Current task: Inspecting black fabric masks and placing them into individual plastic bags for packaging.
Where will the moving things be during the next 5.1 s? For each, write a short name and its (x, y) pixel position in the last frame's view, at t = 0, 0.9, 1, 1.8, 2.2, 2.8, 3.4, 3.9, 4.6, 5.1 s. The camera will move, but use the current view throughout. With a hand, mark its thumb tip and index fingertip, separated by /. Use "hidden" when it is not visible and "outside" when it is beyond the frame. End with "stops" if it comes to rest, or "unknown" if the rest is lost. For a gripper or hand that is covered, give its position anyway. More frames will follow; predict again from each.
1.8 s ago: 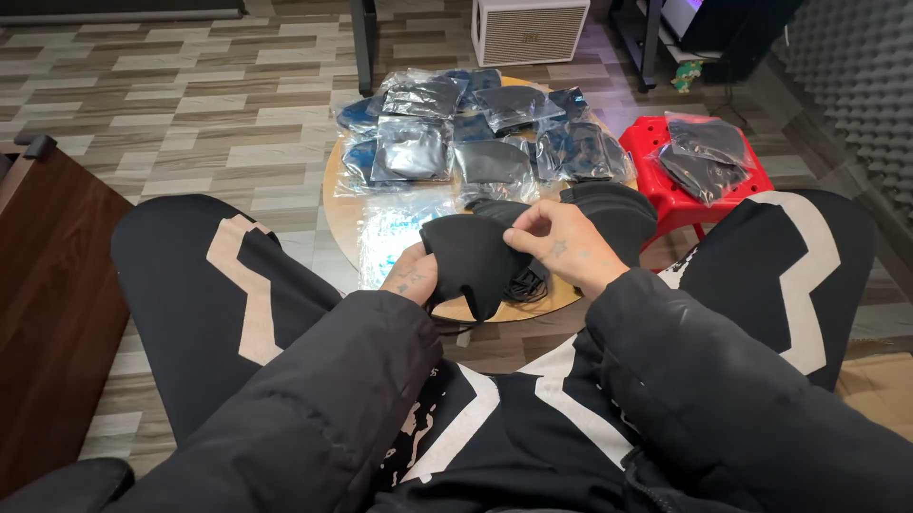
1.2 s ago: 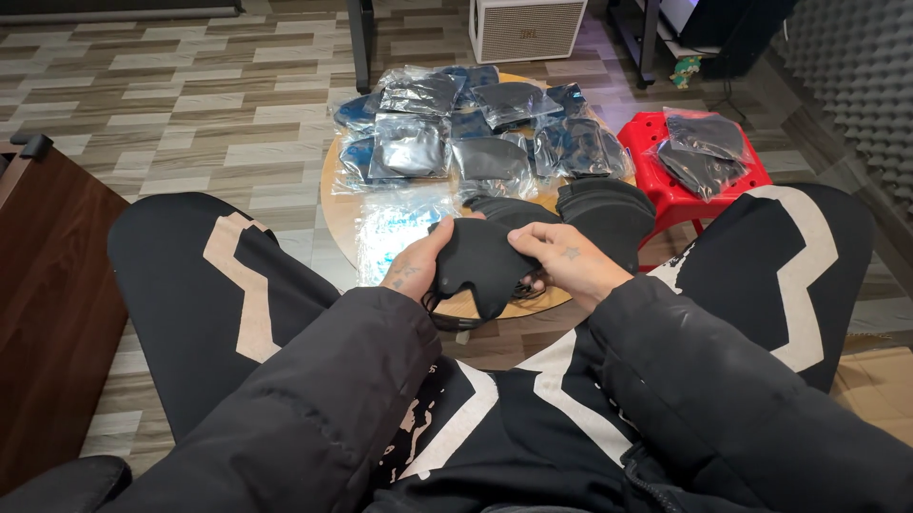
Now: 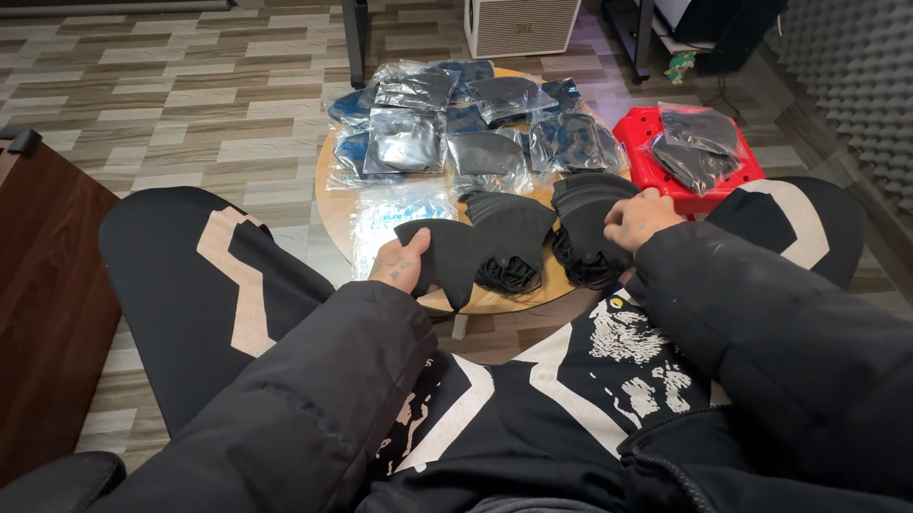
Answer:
stack of black fabric masks: (448, 256) (448, 261) (450, 260) (467, 262) (479, 260) (487, 256) (440, 260) (447, 259) (447, 261) (446, 253)
black fabric mask: (596, 217) (593, 213) (596, 215) (481, 255) (482, 257) (488, 253) hidden hidden hidden hidden
black fabric mask: hidden hidden hidden (604, 211) (604, 211) (604, 211) (604, 211) (604, 211) (601, 213) (489, 255)
left hand: (443, 226)/(431, 240) (431, 234)/(418, 246) (431, 233)/(419, 245) (468, 223)/(462, 239) (458, 207)/(470, 227) (440, 206)/(459, 203) (413, 241)/(398, 253) (424, 238)/(410, 248) (427, 238)/(414, 247) (438, 226)/(424, 236)
right hand: (606, 232)/(609, 222) (625, 218)/(621, 217) (634, 210)/(621, 207) (508, 239)/(517, 232) (507, 235)/(513, 226) (509, 229)/(496, 247) (585, 215)/(587, 216) (598, 251)/(606, 234) (635, 211)/(634, 197) (512, 244)/(504, 238)

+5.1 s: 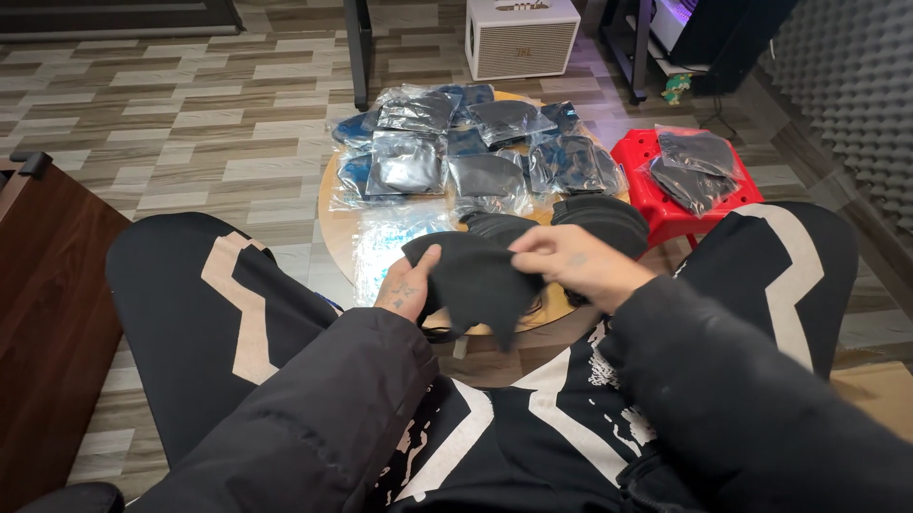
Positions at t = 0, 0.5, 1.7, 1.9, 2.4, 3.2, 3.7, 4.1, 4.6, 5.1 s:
stack of black fabric masks: (445, 271) (471, 279) (481, 273) (453, 271) (448, 273) (446, 275) (446, 274) (447, 274) (447, 273) (450, 265)
black fabric mask: hidden (603, 230) (603, 230) (603, 230) (603, 230) (603, 230) (581, 243) (595, 226) (604, 214) (474, 280)
left hand: (437, 244)/(423, 254) (436, 221)/(449, 251) (474, 240)/(477, 250) (461, 244)/(442, 256) (418, 255)/(405, 265) (420, 257)/(406, 266) (425, 253)/(410, 263) (418, 257)/(404, 267) (423, 255)/(409, 264) (449, 235)/(440, 245)
right hand: (511, 263)/(503, 257) (507, 256)/(515, 254) (498, 232)/(492, 252) (537, 232)/(535, 238) (591, 263)/(599, 248) (599, 261)/(603, 250) (610, 241)/(615, 229) (638, 213)/(638, 207) (660, 189)/(652, 182) (508, 250)/(508, 248)

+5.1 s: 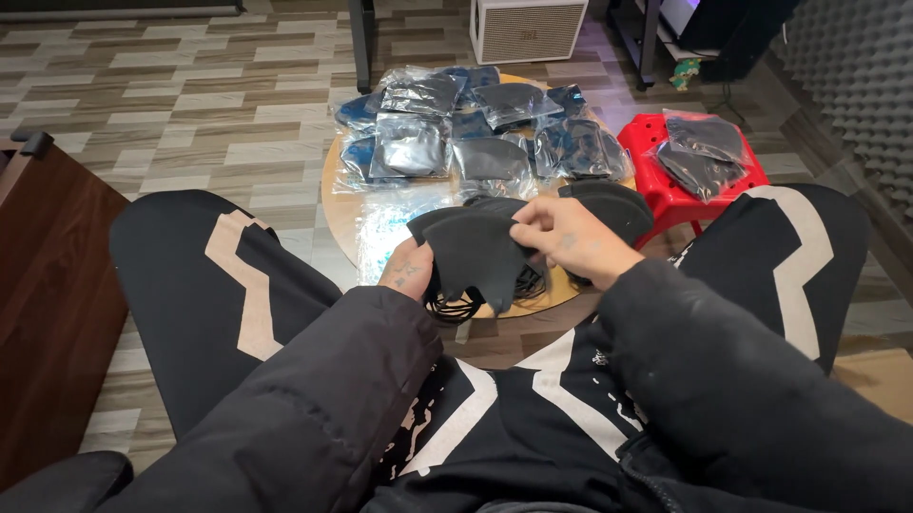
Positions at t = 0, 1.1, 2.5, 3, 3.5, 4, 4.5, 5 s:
stack of black fabric masks: (454, 248) (483, 246) (455, 257) (457, 256) (457, 256) (458, 256) (445, 247) (476, 252)
black fabric mask: hidden (603, 216) (603, 216) (603, 216) (597, 224) (607, 221) (500, 247) (483, 246)
left hand: (453, 218)/(444, 228) (427, 193)/(453, 189) (439, 232)/(425, 238) (441, 233)/(428, 239) (441, 233)/(426, 239) (439, 232)/(425, 238) (447, 220)/(434, 229) (437, 194)/(456, 220)
right hand: (513, 234)/(513, 232) (506, 215)/(497, 236) (603, 251)/(606, 242) (606, 244)/(617, 235) (627, 231)/(641, 223) (659, 202)/(655, 199) (535, 230)/(530, 224) (511, 225)/(522, 222)

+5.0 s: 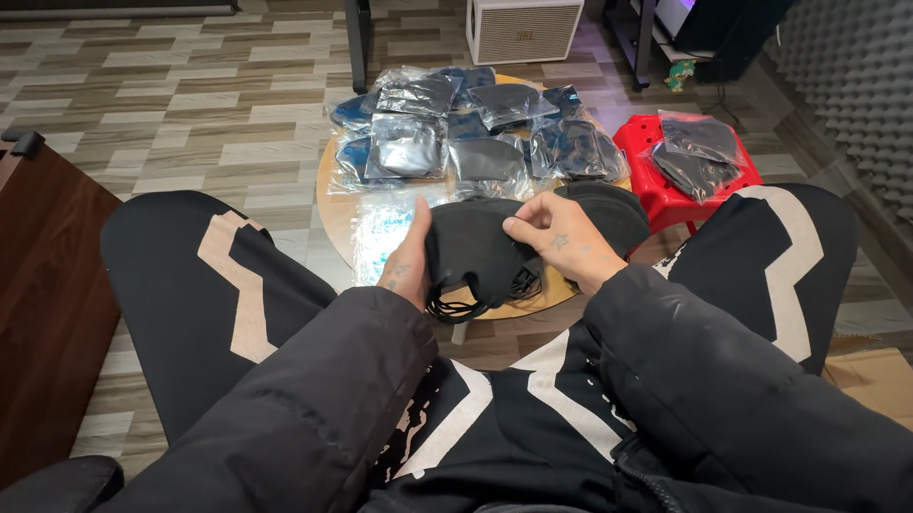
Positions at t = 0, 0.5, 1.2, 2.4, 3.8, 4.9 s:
stack of black fabric masks: (471, 252) (480, 246) (480, 258) (456, 264) (466, 266) (478, 252)
black fabric mask: (609, 215) (609, 215) (609, 215) (593, 225) (478, 259) (478, 252)
left hand: (431, 194)/(451, 220) (418, 197)/(447, 191) (465, 223)/(471, 231) (439, 235)/(426, 243) (469, 221)/(466, 232) (427, 207)/(454, 209)
right hand: (506, 225)/(517, 223) (508, 222)/(498, 241) (501, 216)/(499, 235) (605, 243)/(611, 237) (498, 235)/(504, 230) (496, 220)/(487, 243)

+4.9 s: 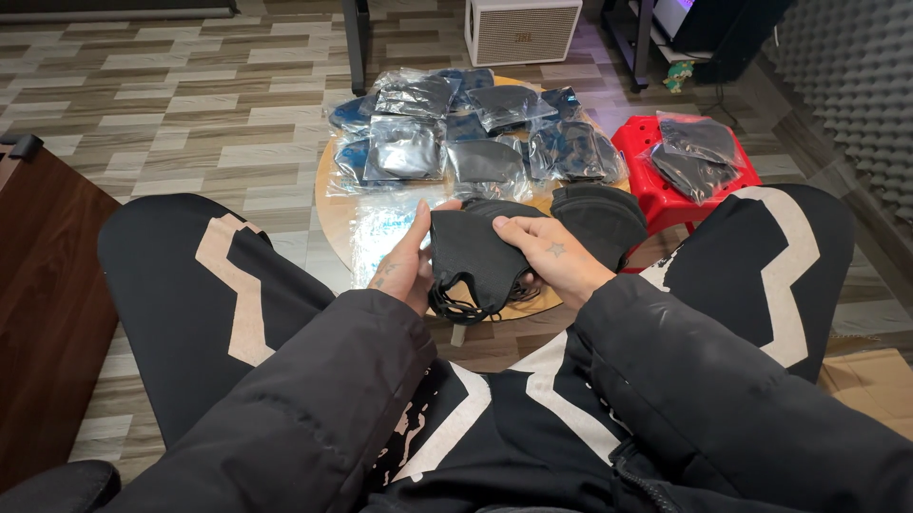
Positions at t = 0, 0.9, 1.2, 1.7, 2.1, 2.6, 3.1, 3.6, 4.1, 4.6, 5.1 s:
stack of black fabric masks: (476, 255) (449, 259) (450, 258) (448, 259) (449, 257) (451, 252) (473, 261) (479, 250) (476, 255) (447, 257) (452, 261)
black fabric mask: (602, 218) (602, 218) (602, 218) (588, 220) (598, 209) (479, 260) (482, 257) (480, 250) (477, 255) hidden hidden
left hand: (425, 210)/(453, 212) (423, 240)/(408, 252) (428, 237)/(415, 248) (430, 238)/(416, 250) (427, 241)/(411, 251) (447, 223)/(436, 226) (456, 188)/(457, 227) (422, 201)/(449, 195) (442, 201)/(471, 202) (428, 235)/(419, 240) (416, 249)/(405, 251)
right hand: (495, 223)/(486, 246) (588, 249)/(593, 233) (591, 249)/(596, 233) (626, 214)/(628, 192) (639, 178)/(629, 171) (494, 237)/(492, 227) (497, 231)/(501, 224) (501, 216)/(495, 238) (497, 213)/(494, 234) (590, 235)/(592, 234) (588, 250)/(592, 237)

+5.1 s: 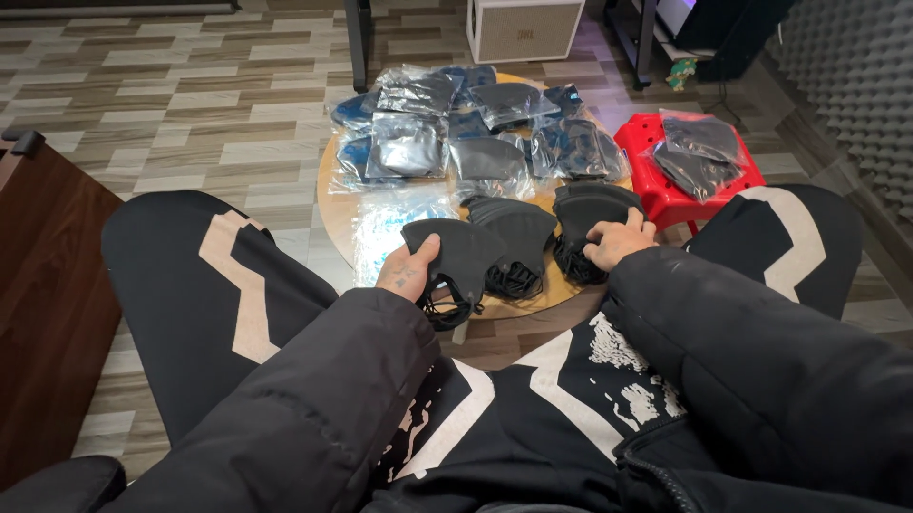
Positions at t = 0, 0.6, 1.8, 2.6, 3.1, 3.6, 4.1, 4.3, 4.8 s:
stack of black fabric masks: (452, 258) (454, 259) (458, 248) (482, 247) (480, 248) (471, 252) (451, 255) stops
black fabric mask: (593, 212) (591, 217) (484, 249) (484, 242) (481, 243) hidden hidden hidden hidden
left hand: (417, 246)/(406, 248) (436, 237)/(422, 242) (465, 218)/(456, 223) (426, 197)/(448, 185) (432, 199)/(457, 194) (466, 235)/(455, 244) (441, 238)/(421, 243) (422, 246)/(406, 252) (433, 244)/(415, 250)
right hand: (588, 248)/(592, 235) (605, 229)/(611, 227) (502, 229)/(508, 221) (499, 217)/(493, 237) (494, 217)/(491, 245) (513, 213)/(517, 226) (590, 244)/(593, 231) (588, 250)/(592, 235) (600, 237)/(599, 226)

